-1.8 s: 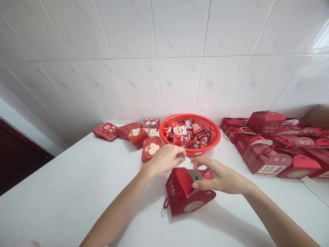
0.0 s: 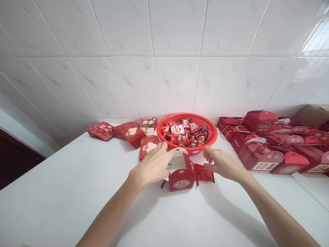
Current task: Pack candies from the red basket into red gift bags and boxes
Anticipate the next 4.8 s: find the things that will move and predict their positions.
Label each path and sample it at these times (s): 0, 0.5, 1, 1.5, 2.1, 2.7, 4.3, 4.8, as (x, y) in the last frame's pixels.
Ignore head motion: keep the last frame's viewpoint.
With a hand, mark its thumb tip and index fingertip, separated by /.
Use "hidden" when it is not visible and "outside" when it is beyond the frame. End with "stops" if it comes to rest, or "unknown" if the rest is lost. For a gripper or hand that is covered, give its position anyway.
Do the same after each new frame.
red gift box with cord handles: (181, 173) (180, 173) (180, 183) (183, 181) (184, 181) (183, 182) stops
red snack packet: (205, 174) (205, 163) (175, 165) (183, 175) (183, 175) (183, 175) hidden hidden
small handful of wrapped candies: hidden hidden hidden hidden hidden (199, 138) (185, 167) (182, 181)
left hand: (163, 167)/(178, 157) (180, 182)/(180, 152) (170, 181)/(180, 151) (174, 180)/(177, 146) (175, 179)/(181, 150) (179, 185)/(183, 159) (178, 189)/(175, 168) (178, 190)/(179, 159)
right hand: (206, 165)/(203, 159) (206, 161)/(203, 162) (180, 162)/(177, 164) (187, 137)/(183, 136) (190, 124)/(192, 128) (193, 136)/(196, 135) (177, 165)/(178, 166) (196, 180)/(207, 190)

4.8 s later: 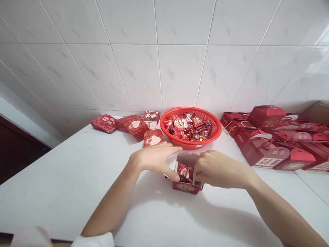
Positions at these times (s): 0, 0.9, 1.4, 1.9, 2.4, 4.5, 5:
red gift box with cord handles: (187, 177) (192, 171) (191, 170) (192, 171) (198, 172) hidden hidden
left hand: (182, 181)/(182, 152) (198, 172)/(192, 160) (188, 166)/(181, 154) (188, 170)/(184, 164) (191, 161)/(196, 150) unknown
right hand: (200, 172)/(211, 182) (194, 166)/(194, 158) (194, 165)/(197, 157) (197, 163)/(206, 169) (210, 153)/(211, 153) unknown

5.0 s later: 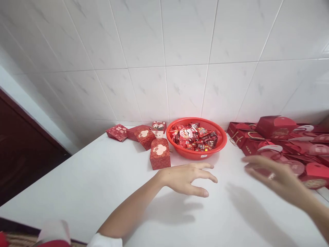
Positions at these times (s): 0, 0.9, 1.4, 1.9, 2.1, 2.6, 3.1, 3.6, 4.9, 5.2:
cream and red gift bag with cartoon couple: (159, 129) (162, 129) (159, 124) (157, 119) (151, 108) (184, 142) (219, 195) (207, 190) (192, 175) (192, 176)
left hand: (212, 199)/(219, 185) (164, 128)/(163, 128) unknown
right hand: (245, 168)/(242, 162) (198, 220)/(190, 222) (196, 218)/(188, 219) (196, 217)/(190, 219) (197, 215)/(191, 217) (210, 171)/(219, 150) (212, 168)/(211, 177) (207, 165)/(203, 165) (200, 137)/(200, 135) (188, 140)/(190, 135)

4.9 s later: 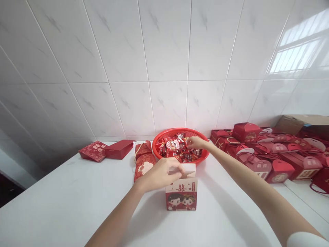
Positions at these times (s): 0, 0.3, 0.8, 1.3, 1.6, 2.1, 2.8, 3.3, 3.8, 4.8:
left hand: (181, 174)/(185, 178) (180, 173)/(185, 174) (176, 154)/(176, 154) (184, 151)/(183, 148) (182, 149)/(183, 146) (177, 146)/(179, 144) (179, 146)/(178, 142) (181, 145)/(180, 143) (175, 140)/(172, 139) unknown
right hand: (187, 148)/(187, 145) (176, 152)/(178, 147) (180, 145)/(184, 141) (181, 140)/(182, 143) (182, 141)/(181, 143) (183, 138)/(182, 142) (184, 145)/(184, 140) (180, 148)/(176, 139) (179, 159)/(173, 158) (185, 153)/(180, 150)

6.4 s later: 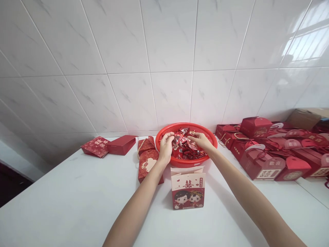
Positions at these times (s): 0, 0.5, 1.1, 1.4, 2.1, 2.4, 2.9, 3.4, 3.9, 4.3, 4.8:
handful of red and white wrapped candies: (175, 141) (176, 140) (173, 140) (173, 140) (174, 137) (184, 135) (192, 141) (209, 143) (199, 155) (203, 155) (195, 171)
left hand: (173, 136)/(174, 135) (174, 136)/(175, 135) (172, 136)/(171, 134) (173, 135)/(171, 134) (173, 135)/(170, 133) (180, 135)/(174, 131) (188, 142)/(183, 136) (189, 178)/(187, 177) (192, 183)/(194, 169) (191, 186)/(192, 163) (192, 185)/(194, 163)
right hand: (187, 137)/(187, 137) (188, 134)/(189, 138) (196, 137)/(193, 133) (192, 137)/(188, 136) (181, 128)/(188, 132) (185, 139)/(187, 135) (190, 147)/(191, 140) (205, 146)/(205, 137) (200, 160)/(195, 148) (195, 162)/(193, 155) (192, 153)/(187, 152)

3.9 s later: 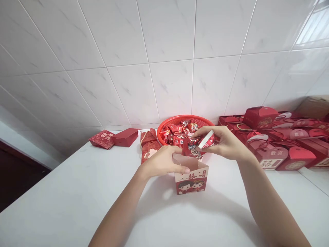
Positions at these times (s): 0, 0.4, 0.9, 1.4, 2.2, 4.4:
handful of red and white wrapped candies: (197, 145) (201, 145) (193, 160) hidden hidden hidden
left hand: (190, 170)/(192, 158) (189, 173)/(190, 153) (190, 172)/(192, 153) (189, 174)/(188, 161) (184, 152)/(186, 155) (128, 131)/(128, 129)
right hand: (197, 149)/(192, 138) (192, 151)/(191, 145) (189, 143)/(184, 142) (183, 163)/(175, 159) (195, 150)/(198, 158) unknown

